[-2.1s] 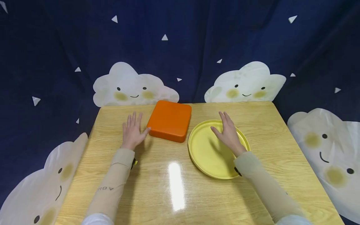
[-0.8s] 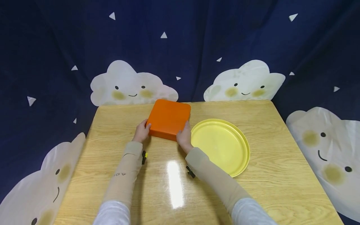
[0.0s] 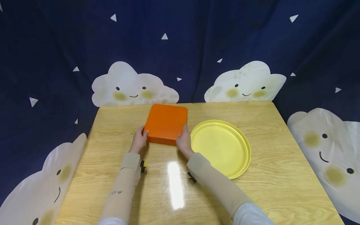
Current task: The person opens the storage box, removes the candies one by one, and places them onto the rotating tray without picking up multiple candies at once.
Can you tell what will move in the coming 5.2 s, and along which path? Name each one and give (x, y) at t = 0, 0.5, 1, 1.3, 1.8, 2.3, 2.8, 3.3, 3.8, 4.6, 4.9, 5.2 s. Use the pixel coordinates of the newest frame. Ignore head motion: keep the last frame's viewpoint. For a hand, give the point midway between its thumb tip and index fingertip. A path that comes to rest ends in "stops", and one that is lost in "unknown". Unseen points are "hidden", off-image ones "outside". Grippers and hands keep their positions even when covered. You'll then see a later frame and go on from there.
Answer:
orange square lid: (167, 122) (164, 128) (163, 134) (163, 138) (162, 143) stops
orange square storage box: (164, 141) (162, 148) (163, 155) (162, 160) (163, 165) stops
left hand: (149, 127) (146, 136) (144, 144) (144, 149) (143, 155) (143, 154) (144, 135) (147, 131) stops
right hand: (184, 129) (183, 135) (183, 140) (183, 144) (183, 149) (183, 149) (183, 131) stops

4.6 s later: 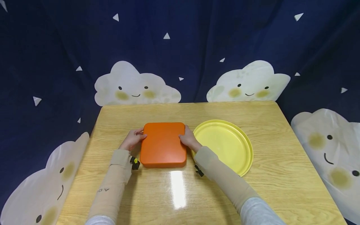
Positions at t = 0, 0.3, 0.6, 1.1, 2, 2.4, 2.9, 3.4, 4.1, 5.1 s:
orange square lid: (164, 142) (164, 142) (164, 142) (164, 142) (163, 142) (162, 144) (159, 145) (144, 145) (120, 151) (118, 156)
left hand: (148, 131) (148, 131) (147, 131) (147, 130) (145, 130) (145, 132) (142, 133) (128, 137) (106, 146) (104, 149)

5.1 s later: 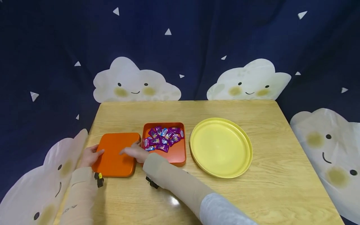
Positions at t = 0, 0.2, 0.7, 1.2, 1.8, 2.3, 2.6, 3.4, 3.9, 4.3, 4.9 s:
purple wrapped candy: hidden hidden hidden hidden hidden hidden hidden (164, 127) (179, 117) (205, 116) (215, 125)
left hand: (103, 147) (103, 147) (104, 148) (103, 147) (134, 143) (143, 150) stops
right hand: (131, 147) (131, 147) (132, 149) (124, 143) (149, 128) (165, 137) (167, 137) (166, 130) (182, 117) (207, 117) (216, 127)

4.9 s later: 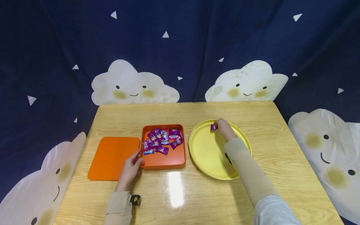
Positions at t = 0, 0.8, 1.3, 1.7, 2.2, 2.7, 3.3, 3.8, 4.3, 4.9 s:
right hand: (215, 128) (218, 131) (215, 124) (200, 111) (174, 116) (157, 132) (159, 145) (160, 150) (160, 150) (162, 147)

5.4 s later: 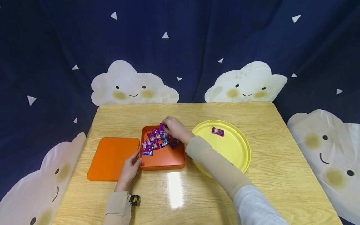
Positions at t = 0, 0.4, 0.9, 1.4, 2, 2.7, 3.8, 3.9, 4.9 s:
purple wrapped candy: (162, 127) (181, 116) (201, 121) (205, 131) (205, 133) (208, 135) stops
right hand: (165, 127) (183, 116) (204, 122) (207, 132) (208, 133) (201, 117) (159, 133) (159, 136) (163, 143)

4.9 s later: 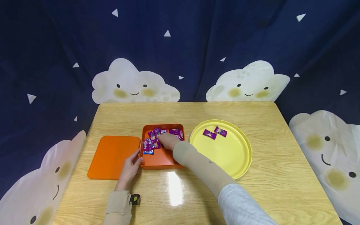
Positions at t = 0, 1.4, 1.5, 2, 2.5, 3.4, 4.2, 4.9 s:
blue wrapped candy: hidden (170, 126) (175, 124) (199, 121) (220, 126) (229, 137) (229, 138) (236, 139)
right hand: (164, 143) (172, 126) (176, 124) (200, 121) (222, 127) (233, 136) (233, 137) (200, 120)

